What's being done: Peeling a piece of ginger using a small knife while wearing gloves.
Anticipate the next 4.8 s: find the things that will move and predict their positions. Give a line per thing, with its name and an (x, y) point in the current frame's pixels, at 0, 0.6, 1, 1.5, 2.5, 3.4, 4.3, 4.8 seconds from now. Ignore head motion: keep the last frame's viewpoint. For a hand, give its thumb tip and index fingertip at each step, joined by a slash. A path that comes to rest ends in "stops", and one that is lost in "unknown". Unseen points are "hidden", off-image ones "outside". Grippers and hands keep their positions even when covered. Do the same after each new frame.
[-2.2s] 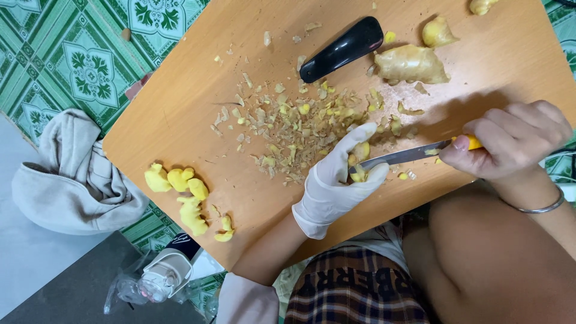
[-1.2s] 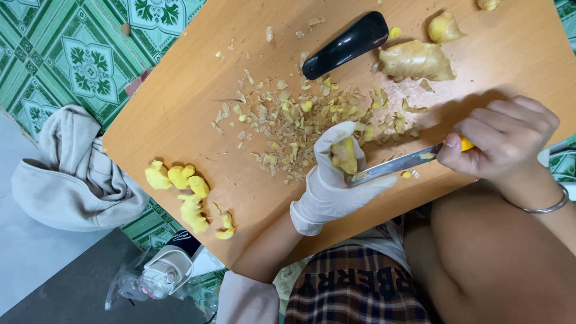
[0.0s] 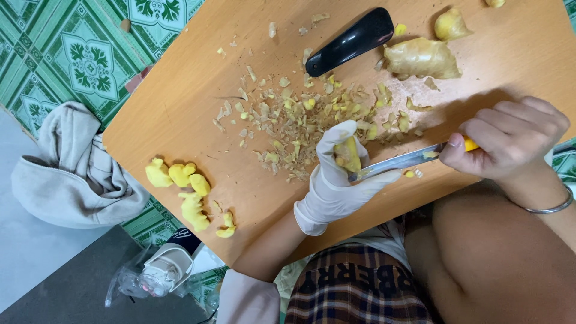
small knife with yellow handle: (429, 153) (438, 143) (429, 148) (432, 153) (432, 154) (435, 149) stops
partly peeled ginger piece: (347, 154) (345, 153) (353, 154) (363, 166) (360, 182) (356, 157) (355, 163) (357, 168)
left hand: (393, 174)/(347, 127) (387, 173)/(352, 128) (388, 174)/(362, 122) (394, 180)/(382, 141) (391, 177)/(382, 153) (386, 179)/(365, 125) (385, 171)/(371, 136) (385, 168)/(375, 139)
right hand: (452, 117)/(471, 138) (456, 114)/(478, 136) (446, 116)/(472, 138) (453, 120)/(476, 143) (461, 119)/(481, 145) (457, 114)/(481, 140) (466, 110)/(490, 147) (464, 111)/(489, 145)

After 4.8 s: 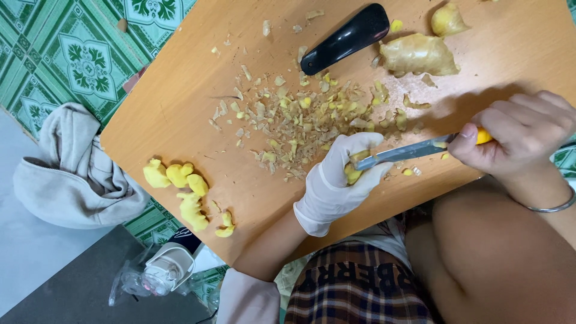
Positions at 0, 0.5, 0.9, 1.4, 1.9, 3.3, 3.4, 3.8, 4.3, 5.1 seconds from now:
small knife with yellow handle: (437, 145) (423, 120) (423, 119) (430, 123) (479, 103) (443, 143) (443, 146) (460, 139) (453, 143) (450, 141)
partly peeled ginger piece: (356, 167) (336, 161) (336, 162) (340, 161) (348, 154) (363, 175) (355, 170) (362, 165) (361, 166) (359, 172)
left hand: (385, 168)/(374, 138) (365, 157)/(365, 137) (366, 160)/(360, 140) (368, 164)/(367, 138) (370, 167)/(362, 125) (390, 175)/(386, 149) (392, 181)/(386, 152) (389, 186)/(380, 145) (391, 189)/(376, 149) (390, 179)/(377, 154)
right hand: (466, 108)/(491, 143) (455, 171)/(465, 140) (408, 268)/(409, 259) (464, 127)/(462, 90) (501, 121)/(506, 104) (485, 105)/(492, 133) (485, 104)/(493, 134) (502, 98)/(501, 129) (490, 102)/(495, 122) (487, 100)/(490, 124)

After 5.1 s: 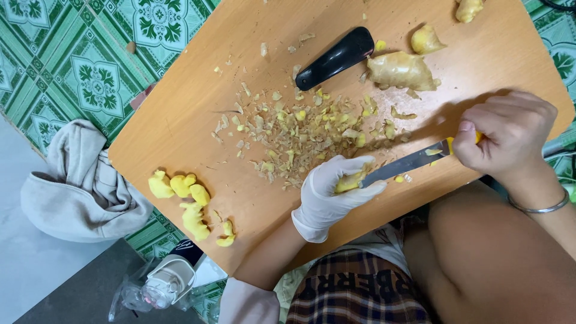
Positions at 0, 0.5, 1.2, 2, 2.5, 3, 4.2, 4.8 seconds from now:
small knife with yellow handle: (436, 151) (432, 153) (434, 149) (429, 158) (423, 157) (450, 137) (431, 155) (429, 158)
partly peeled ginger piece: (351, 181) (347, 181) (339, 177) (350, 182) (341, 179) (345, 179) (357, 172) (355, 179)
left hand: (380, 187)/(366, 164) (376, 186)/(361, 165) (367, 179)/(352, 159) (380, 194)/(362, 166) (373, 187)/(355, 167) (376, 190)/(358, 167) (373, 186)/(364, 158) (381, 193)/(361, 167)
right hand: (467, 113)/(472, 135) (466, 118)/(471, 140) (467, 116)/(472, 143) (457, 122)/(468, 144) (452, 124)/(465, 146) (478, 105)/(483, 135) (460, 114)/(468, 138) (460, 123)/(469, 145)

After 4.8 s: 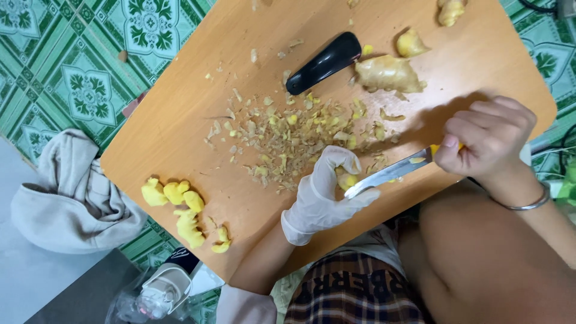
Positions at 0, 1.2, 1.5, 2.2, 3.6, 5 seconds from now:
small knife with yellow handle: (419, 158) (439, 141) (448, 144) (404, 155) (389, 163) (436, 133)
partly peeled ginger piece: (347, 181) (334, 165) (341, 180) (319, 163) (339, 164) (342, 156)
left hand: (373, 194)/(353, 169) (356, 172)/(342, 131) (363, 183)/(351, 145) (357, 191)/(323, 136) (364, 189)/(357, 142) (357, 167)/(358, 135)
right hand: (447, 123)/(457, 144) (472, 108)/(474, 125) (479, 114)/(476, 135) (431, 123)/(439, 139) (411, 129)/(434, 146) (469, 100)/(475, 126)

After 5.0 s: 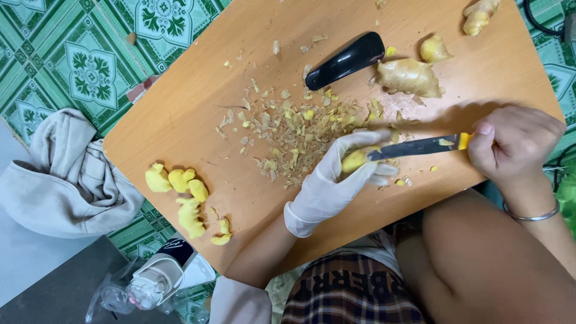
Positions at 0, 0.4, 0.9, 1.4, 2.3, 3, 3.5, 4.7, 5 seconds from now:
small knife with yellow handle: (446, 143) (425, 157) (422, 159) (423, 159) (425, 160) (426, 161) (427, 161) (422, 160) (421, 160)
partly peeled ginger piece: (357, 159) (364, 161) (366, 161) (368, 162) (365, 167) (368, 168) (368, 169) (361, 170) (361, 170)
left hand: (372, 172)/(375, 139) (384, 185)/(383, 143) (387, 184)/(384, 145) (389, 184)/(385, 147) (390, 189)/(387, 153) (391, 194)/(387, 152) (392, 190)/(387, 155) (387, 182)/(383, 159) (384, 183)/(381, 161)
right hand: (482, 113)/(485, 138) (456, 124)/(467, 149) (453, 127)/(462, 148) (454, 128)/(463, 146) (456, 125)/(467, 150) (457, 125)/(469, 150) (457, 126)/(468, 152) (454, 130)/(463, 148) (452, 132)/(463, 146)

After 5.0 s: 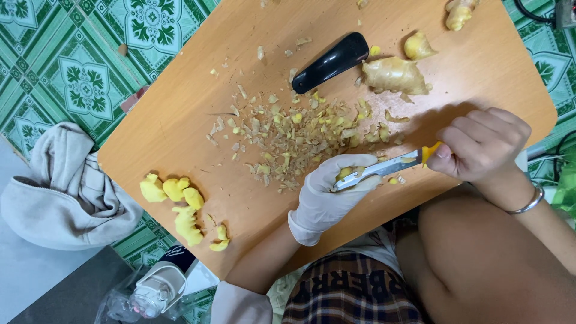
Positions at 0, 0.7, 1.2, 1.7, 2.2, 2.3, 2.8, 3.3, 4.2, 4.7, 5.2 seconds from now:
small knife with yellow handle: (410, 159) (409, 157) (410, 156) (411, 155) (412, 155) (412, 155) (421, 148) (427, 143) (423, 133) (413, 157) (421, 147)
partly peeled ginger piece: (349, 172) (348, 166) (348, 166) (348, 166) (348, 163) (348, 163) (343, 159) (340, 172) (334, 154) (353, 164) (346, 175)
left hand: (372, 184)/(369, 163) (373, 183)/(364, 150) (372, 182)/(366, 149) (371, 181)/(365, 150) (373, 184)/(358, 144) (373, 184)/(357, 144) (364, 174)/(350, 131) (364, 173)/(366, 148) (364, 178)/(341, 121) (379, 190)/(368, 142) (373, 179)/(369, 151)
right hand: (439, 131)/(451, 145) (439, 126)/(450, 145) (438, 126)/(449, 144) (438, 125)/(451, 143) (438, 122)/(451, 144) (440, 121)/(451, 143) (452, 115)/(461, 145) (457, 111)/(464, 141) (454, 102)/(466, 136) (438, 124)/(452, 142) (452, 118)/(467, 147)

